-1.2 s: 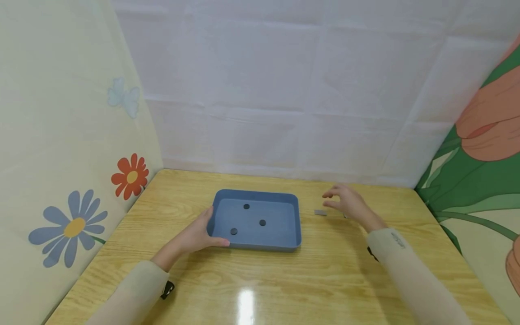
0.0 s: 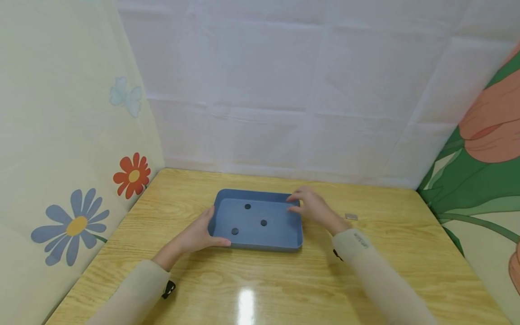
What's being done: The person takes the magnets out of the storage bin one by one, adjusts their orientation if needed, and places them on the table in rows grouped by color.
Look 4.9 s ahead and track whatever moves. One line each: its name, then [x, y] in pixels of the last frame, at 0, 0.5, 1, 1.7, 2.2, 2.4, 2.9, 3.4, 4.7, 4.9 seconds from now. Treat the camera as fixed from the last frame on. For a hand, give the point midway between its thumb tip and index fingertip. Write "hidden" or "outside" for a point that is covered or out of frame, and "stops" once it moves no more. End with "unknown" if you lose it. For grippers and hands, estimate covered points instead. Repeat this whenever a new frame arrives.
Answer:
black round magnet: [263, 223] [263, 223] [263, 223] [263, 223] [263, 223] [264, 221] [270, 217] [277, 214] [310, 211] [314, 211]
right hand: [278, 207] [266, 214] [260, 219] [254, 225] [254, 225] [255, 223] [261, 217] [269, 215] [301, 213] [306, 214]

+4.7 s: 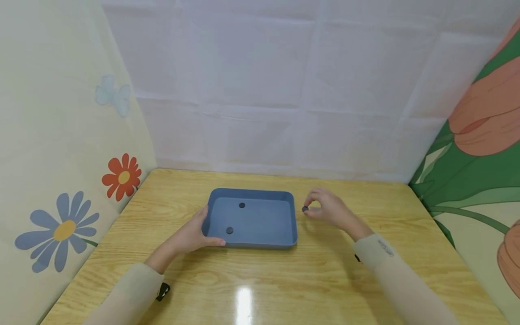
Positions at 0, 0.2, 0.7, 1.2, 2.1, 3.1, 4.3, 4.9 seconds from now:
black round magnet: [305, 209] [309, 209] [318, 214] [318, 218] [315, 223] stops
right hand: [296, 211] [301, 212] [309, 216] [308, 220] [306, 225] [305, 227] [279, 213] [253, 215]

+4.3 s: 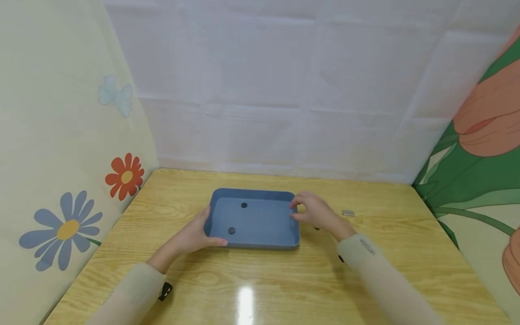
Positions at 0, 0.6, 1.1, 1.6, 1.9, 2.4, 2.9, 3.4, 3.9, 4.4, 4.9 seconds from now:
black round magnet: [232, 230] [232, 230] [232, 230] [232, 230] [232, 230] [232, 230] [233, 229] [243, 219] [261, 212] [272, 209] [291, 207]
right hand: [281, 213] [255, 215] [238, 224] [226, 231] [223, 233] [222, 232] [224, 232] [232, 222] [250, 214] [261, 211] [279, 210]

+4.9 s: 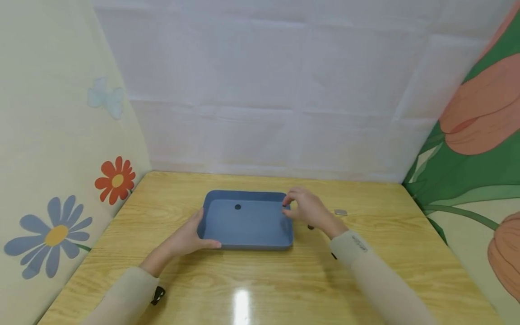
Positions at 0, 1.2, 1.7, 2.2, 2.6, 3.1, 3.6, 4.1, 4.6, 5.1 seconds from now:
black round magnet: [285, 208] [327, 207] [330, 214] [331, 223] [331, 225] stops
right hand: [274, 211] [317, 208] [321, 216] [321, 225] [320, 227] [323, 227] [322, 214] [308, 207] [292, 202] [279, 200]

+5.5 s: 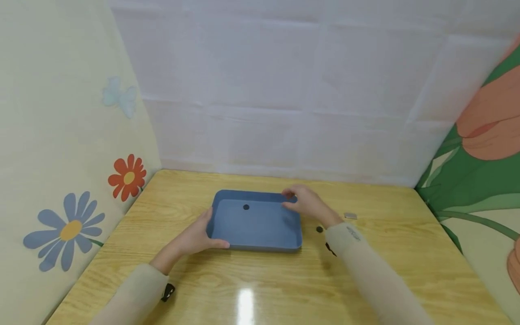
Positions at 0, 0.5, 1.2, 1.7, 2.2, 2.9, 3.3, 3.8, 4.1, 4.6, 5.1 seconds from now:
black round magnet: [246, 207] [246, 207] [246, 207] [246, 207] [246, 207] [245, 210] [247, 208] [253, 202] [260, 199] [279, 196] [302, 200]
right hand: [273, 200] [254, 200] [242, 204] [238, 202] [236, 208] [236, 213] [237, 209] [244, 204] [250, 202] [269, 201] [293, 202]

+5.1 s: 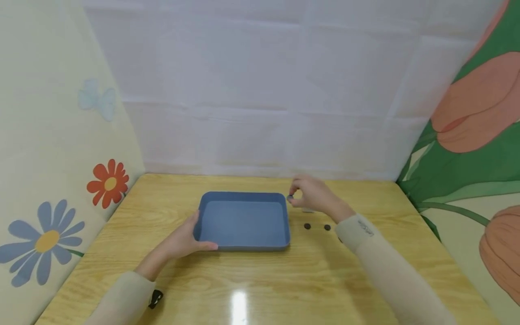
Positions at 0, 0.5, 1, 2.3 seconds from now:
black round magnet: [290, 198] [316, 199] [335, 201] [348, 220]
right hand: [281, 200] [306, 202] [326, 204] [339, 222]

